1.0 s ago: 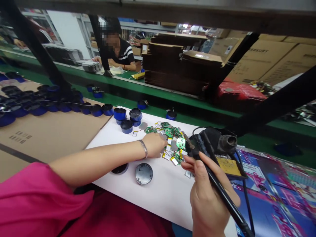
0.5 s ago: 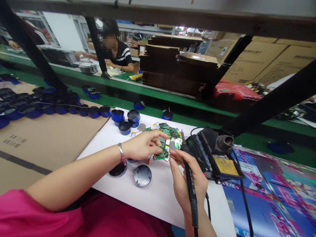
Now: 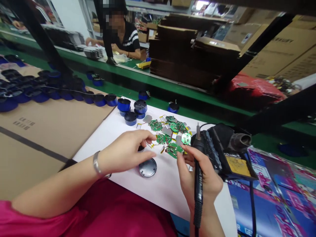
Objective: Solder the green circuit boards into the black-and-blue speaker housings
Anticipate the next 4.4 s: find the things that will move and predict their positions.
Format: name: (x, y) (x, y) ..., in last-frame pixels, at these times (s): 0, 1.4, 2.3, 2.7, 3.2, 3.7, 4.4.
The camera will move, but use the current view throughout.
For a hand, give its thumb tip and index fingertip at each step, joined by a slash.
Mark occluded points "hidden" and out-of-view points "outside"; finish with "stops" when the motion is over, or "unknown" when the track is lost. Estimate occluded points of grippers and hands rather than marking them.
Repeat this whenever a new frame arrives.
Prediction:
black soldering iron: (198, 174) (181, 185) (178, 182) (178, 183) (184, 182) stops
round black-and-blue speaker housing: (148, 167) (153, 168) stops
green circuit board with battery: (173, 150) (155, 165) (156, 161) (156, 163) (157, 166) stops
left hand: (155, 155)/(157, 141) (157, 167)/(162, 169) (156, 168)/(160, 172) stops
right hand: (179, 153)/(184, 146) (163, 169)/(166, 162) (160, 169)/(163, 161) (162, 169)/(164, 161) (165, 167)/(169, 159) stops

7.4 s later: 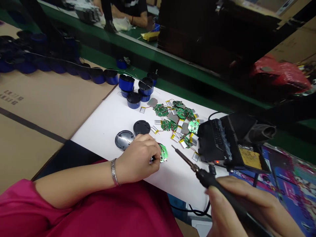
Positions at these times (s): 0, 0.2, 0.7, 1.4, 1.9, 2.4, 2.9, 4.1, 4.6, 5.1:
black soldering iron: hidden (218, 184) (179, 180) (225, 173) (220, 180) (216, 181) (209, 189) (198, 190) (214, 178) (184, 176)

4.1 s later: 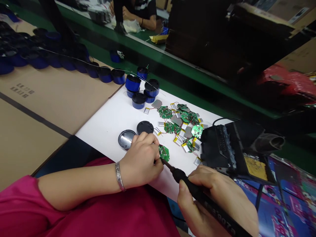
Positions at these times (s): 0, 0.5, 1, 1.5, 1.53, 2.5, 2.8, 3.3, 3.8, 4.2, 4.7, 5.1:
black soldering iron: (200, 196) (218, 186) (185, 180) (192, 179) (194, 179) (199, 173) (201, 176) (221, 187) (223, 184) (207, 164) (227, 166) (215, 156)
round black-and-blue speaker housing: (160, 155) (161, 156) (163, 156) (175, 161) (178, 161) (201, 76) (201, 73) stops
round black-and-blue speaker housing: (145, 128) (145, 128) (145, 128) (145, 128) (145, 128) (145, 128) (146, 131) (159, 152) stops
green circuit board with battery: (172, 128) (172, 128) (172, 128) (172, 128) (172, 128) (172, 128) (172, 128) (172, 128) (173, 128) (183, 139) (198, 138) (194, 134)
left hand: (157, 158)/(155, 163) (157, 159)/(154, 163) (157, 158)/(155, 161) (161, 162)/(165, 150) (162, 161)/(166, 148) (190, 88)/(190, 75) (158, 133)/(157, 112) (169, 146)/(162, 133) (160, 130)/(162, 131) (172, 130)/(171, 137) (159, 151)/(171, 142) (160, 166)/(170, 137)
right hand: (182, 179)/(189, 192) (198, 171)/(202, 167) (174, 162)/(174, 156) (180, 163)/(188, 156) (182, 163)/(191, 156) (190, 163)/(200, 154) (192, 165)/(202, 155) (208, 167)/(213, 160) (208, 160)/(213, 148) (192, 146)/(195, 133) (206, 143)/(221, 133) (199, 140)/(214, 129)

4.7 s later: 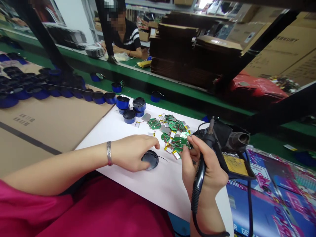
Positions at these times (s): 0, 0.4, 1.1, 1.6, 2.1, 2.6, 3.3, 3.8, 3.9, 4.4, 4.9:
black soldering iron: (202, 165) (193, 157) (169, 178) (182, 181) (184, 180) (183, 179) (181, 176) (181, 180) (192, 182) (195, 205) (188, 205)
green circuit board with battery: (181, 144) (178, 140) (155, 161) (156, 164) (156, 165) (156, 165) (156, 165) (156, 166) (156, 163) stops
left hand: (148, 160)/(159, 150) (152, 176)/(158, 146) (149, 158)/(153, 151) (152, 162)/(154, 164) (154, 162)/(155, 165) (155, 160)/(156, 162) (155, 161)/(157, 164) (157, 161)/(158, 165) (155, 162)/(156, 167) (153, 166)/(154, 171) (152, 166)/(153, 171)
right hand: (185, 147)/(193, 136) (180, 145)/(187, 134) (155, 168)/(160, 159) (163, 166)/(169, 158) (162, 161)/(169, 153) (162, 161)/(168, 153) (162, 161)/(168, 153) (165, 163)/(170, 152) (179, 167)/(185, 152) (186, 193)/(193, 200) (179, 197)/(186, 200)

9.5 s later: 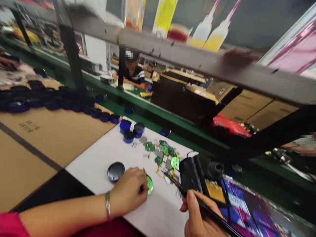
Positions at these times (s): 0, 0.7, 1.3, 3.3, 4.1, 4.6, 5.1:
black soldering iron: hidden (177, 224) (173, 224) (177, 224) (181, 213) (171, 205) (164, 206)

